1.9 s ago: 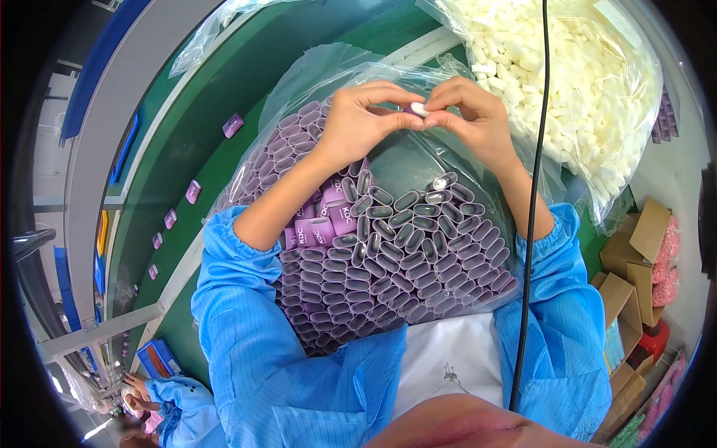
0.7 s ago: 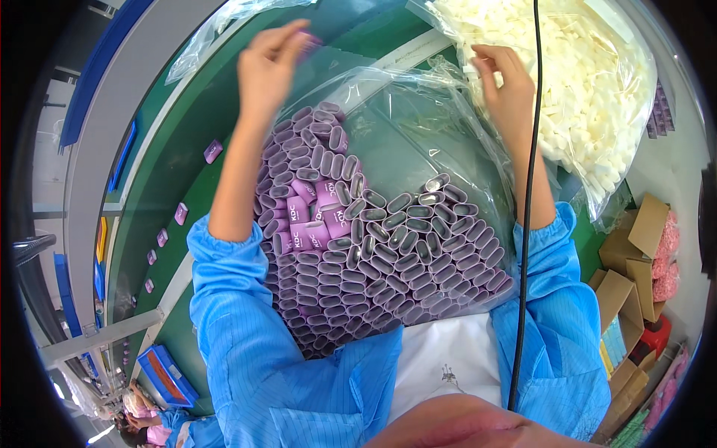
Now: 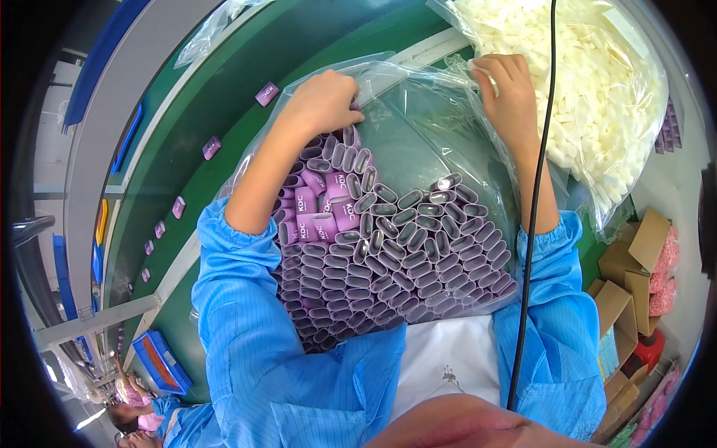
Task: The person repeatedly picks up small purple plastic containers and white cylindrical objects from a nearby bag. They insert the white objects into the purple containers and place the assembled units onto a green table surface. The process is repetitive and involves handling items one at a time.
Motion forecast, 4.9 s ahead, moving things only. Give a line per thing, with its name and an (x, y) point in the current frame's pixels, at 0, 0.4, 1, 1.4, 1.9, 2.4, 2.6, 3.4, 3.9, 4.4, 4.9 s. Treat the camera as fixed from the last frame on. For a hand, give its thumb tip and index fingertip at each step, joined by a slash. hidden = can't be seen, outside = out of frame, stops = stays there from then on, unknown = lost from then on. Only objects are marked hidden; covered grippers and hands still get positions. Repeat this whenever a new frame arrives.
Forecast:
purple plastic container: (378, 87) (410, 75) (429, 92) (432, 96) (304, 55) (274, 94) stops
purple plastic container: hidden hidden hidden hidden (357, 119) (370, 116) (376, 115) (404, 112) (418, 113) (408, 102) (413, 100)
left hand: (361, 113)/(351, 97) (414, 83)/(416, 69) (419, 95)/(426, 87) (420, 95)/(432, 90) (306, 54)/(298, 55) (382, 115)/(362, 102) (376, 124)/(352, 110) (429, 126)/(420, 87) (427, 120)/(420, 86) (426, 112)/(422, 81) (422, 110)/(428, 95)
right hand: (478, 73)/(477, 65) (441, 94)/(439, 80) (442, 101)/(447, 96) (435, 104)/(446, 99) (496, 80)/(494, 70) (502, 94)/(504, 88) (501, 89)/(503, 83) (427, 117)/(423, 105) (433, 118)/(433, 110) (435, 112)/(434, 102) (433, 115)/(434, 103)

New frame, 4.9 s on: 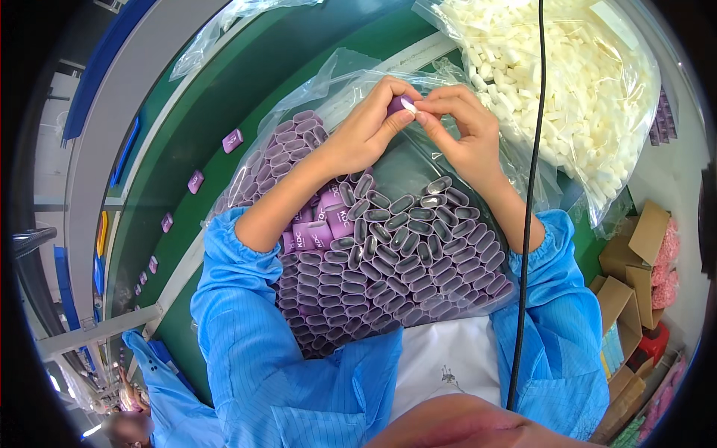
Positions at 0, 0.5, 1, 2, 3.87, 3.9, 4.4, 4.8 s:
purple plastic container: (400, 105) (405, 105) (413, 112) (409, 108) (203, 181) stops
purple plastic container: hidden hidden hidden hidden (360, 153) (362, 150) (403, 94) (415, 110)
white cylindrical insert: (409, 105) (413, 105) (420, 116) (418, 110) hidden hidden hidden hidden
left hand: (409, 114)/(415, 99) (410, 107)/(418, 99) (415, 119)/(423, 102) (413, 117)/(422, 99) (354, 114)/(347, 92) (362, 140)/(357, 114) (399, 101)/(398, 88) (411, 115)/(412, 98)
right hand: (421, 119)/(421, 107) (421, 121)/(424, 112) (428, 125)/(434, 116) (432, 117)/(434, 110) (506, 105)/(510, 103) (507, 104)/(510, 103) (443, 103)/(440, 89) (437, 115)/(439, 103)

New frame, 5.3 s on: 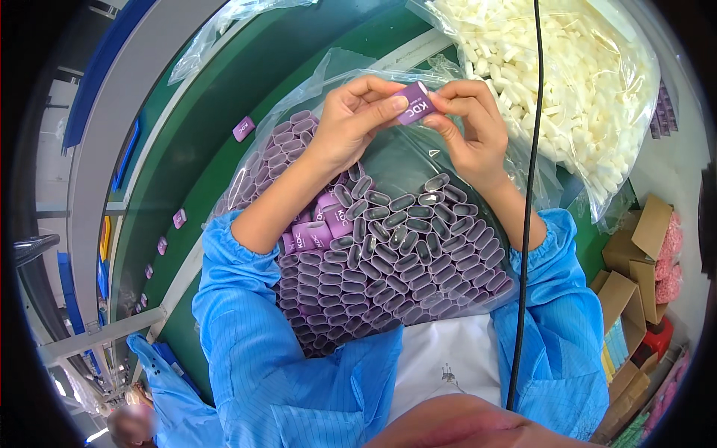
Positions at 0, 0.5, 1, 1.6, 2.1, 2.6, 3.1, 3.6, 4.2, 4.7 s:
purple plastic container: (413, 103) (412, 97) (282, 80) (262, 111) stops
purple plastic container: hidden hidden (357, 167) (376, 139) (401, 104) (411, 112) (290, 67) (267, 109) stops
purple plastic container: hidden hidden hidden hidden (436, 183) (436, 183) (436, 183) (436, 183) (413, 93) (415, 97)
left hand: (397, 101)/(405, 90) (399, 92)/(405, 84) (280, 70)/(278, 69) (368, 174)/(354, 155) (406, 115)/(410, 94) (409, 114)/(416, 93) (291, 58)/(289, 54) (438, 179)/(441, 155) (405, 97)/(413, 74) (407, 95)/(416, 77)
right hand: (424, 119)/(435, 108) (422, 113)/(429, 92) (512, 94)/(518, 94) (511, 82)/(515, 77) (425, 107)/(419, 96) (424, 121)/(433, 111) (502, 79)/(514, 87) (496, 79)/(505, 76) (441, 96)/(438, 83) (431, 108)/(439, 98)

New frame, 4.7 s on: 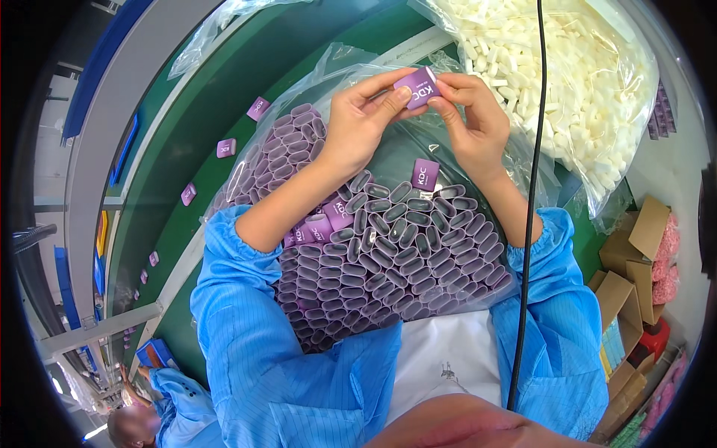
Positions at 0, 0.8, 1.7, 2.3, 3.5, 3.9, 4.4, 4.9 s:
purple plastic container: (417, 88) (197, 188) stops
purple plastic container: (425, 175) (425, 175) (413, 86) (416, 88) (417, 84) (285, 70) (276, 93) (276, 93)
purple plastic container: hidden hidden hidden hidden hidden (449, 192) (448, 191) (425, 101)
white cylindrical insert: hidden (500, 71) (433, 79) (435, 82) hidden hidden hidden hidden
white cylindrical insert: hidden hidden hidden hidden hidden hidden (474, 82) (449, 77)
left hand: (408, 89)/(417, 72) (399, 113)/(395, 97) (411, 92)/(413, 75) (413, 95)/(414, 75) (415, 96)/(411, 74) (284, 60)/(276, 58) (451, 201)/(450, 176) (412, 101)/(414, 74)
right hand: (432, 102)/(439, 92) (495, 69)/(499, 65) (435, 92)/(437, 82) (438, 92)/(439, 86) (424, 103)/(438, 83) (500, 76)/(503, 74) (476, 85)/(478, 77) (452, 85)/(453, 81)

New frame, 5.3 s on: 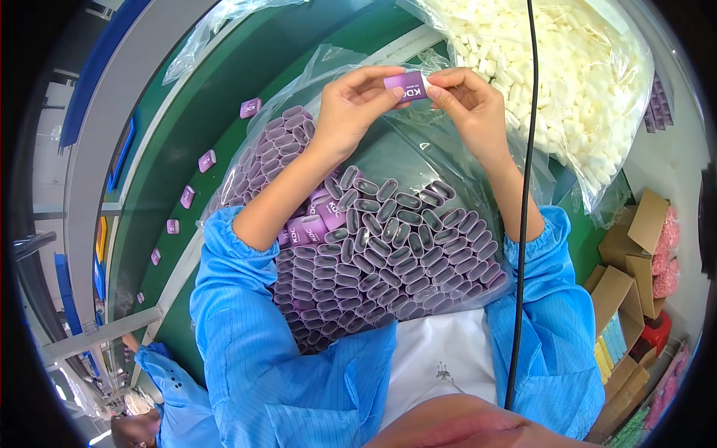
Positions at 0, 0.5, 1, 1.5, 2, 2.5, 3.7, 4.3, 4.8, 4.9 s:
purple plastic container: (406, 87) (408, 83) (276, 67) (223, 147) stops
purple plastic container: (431, 197) (431, 197) (431, 197) (424, 182) (409, 83) (405, 82) (408, 72) (329, 83) (262, 101) (262, 101)
purple plastic container: (441, 189) (441, 189) (441, 189) (441, 189) (441, 189) (441, 189) (441, 189) (441, 189) (453, 185) (443, 132)
white cylindrical insert: hidden hidden hidden hidden (447, 67) (429, 80) (424, 68) hidden hidden hidden
white cylindrical insert: (480, 129) (480, 129) (480, 129) (480, 129) (480, 129) (480, 129) (480, 129) (480, 129) (462, 111) (458, 107)
left hand: (398, 91)/(402, 72) (396, 87)/(403, 66) (270, 63)/(268, 59) (435, 193)/(433, 168) (395, 84)/(398, 71) (391, 87)/(389, 71) (381, 73)/(387, 65) (288, 54)/(279, 43) (445, 186)/(436, 178) (431, 137)/(424, 132)
right hand: (430, 87)/(430, 81) (421, 101)/(432, 91) (485, 79)/(489, 77) (473, 78)/(477, 76) (449, 74)/(447, 56) (432, 83)/(431, 76) (441, 85)/(444, 75) (492, 79)/(497, 78) (482, 131)/(483, 131) (478, 125)/(476, 119)

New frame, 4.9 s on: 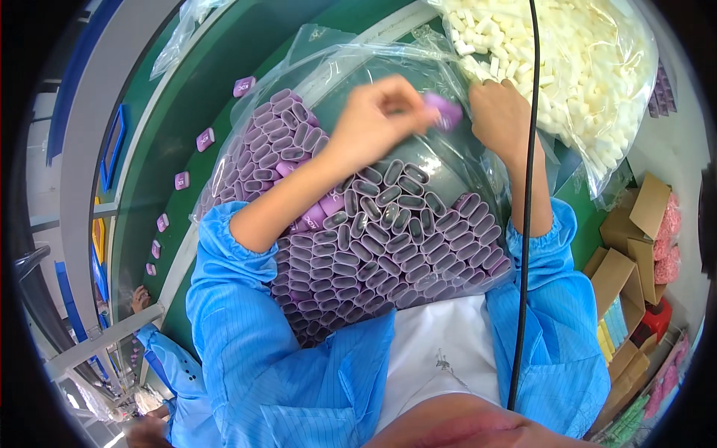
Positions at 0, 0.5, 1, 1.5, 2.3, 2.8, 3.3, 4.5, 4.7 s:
purple plastic container: (441, 111) (400, 61) (400, 62) (257, 28) (241, 85) stops
purple plastic container: hidden hidden (417, 174) (417, 174) (420, 161) (403, 53) stops
white cylindrical insert: (457, 85) (427, 61) (414, 51) hidden hidden hidden hidden hidden hidden
left hand: (429, 117)/(421, 111) (398, 72)/(395, 47) (392, 71)/(396, 59) (260, 31)/(253, 26) (411, 164)/(418, 150) (388, 58)/(393, 42) (395, 66)/(394, 40) (394, 66)/(396, 42) (393, 63)/(398, 46)
right hand: (478, 104)/(477, 98) (431, 72)/(426, 56) (418, 79)/(420, 67) (494, 46)/(501, 46) (467, 49)/(478, 48) (438, 61)/(431, 49) (443, 64)/(439, 50) stops

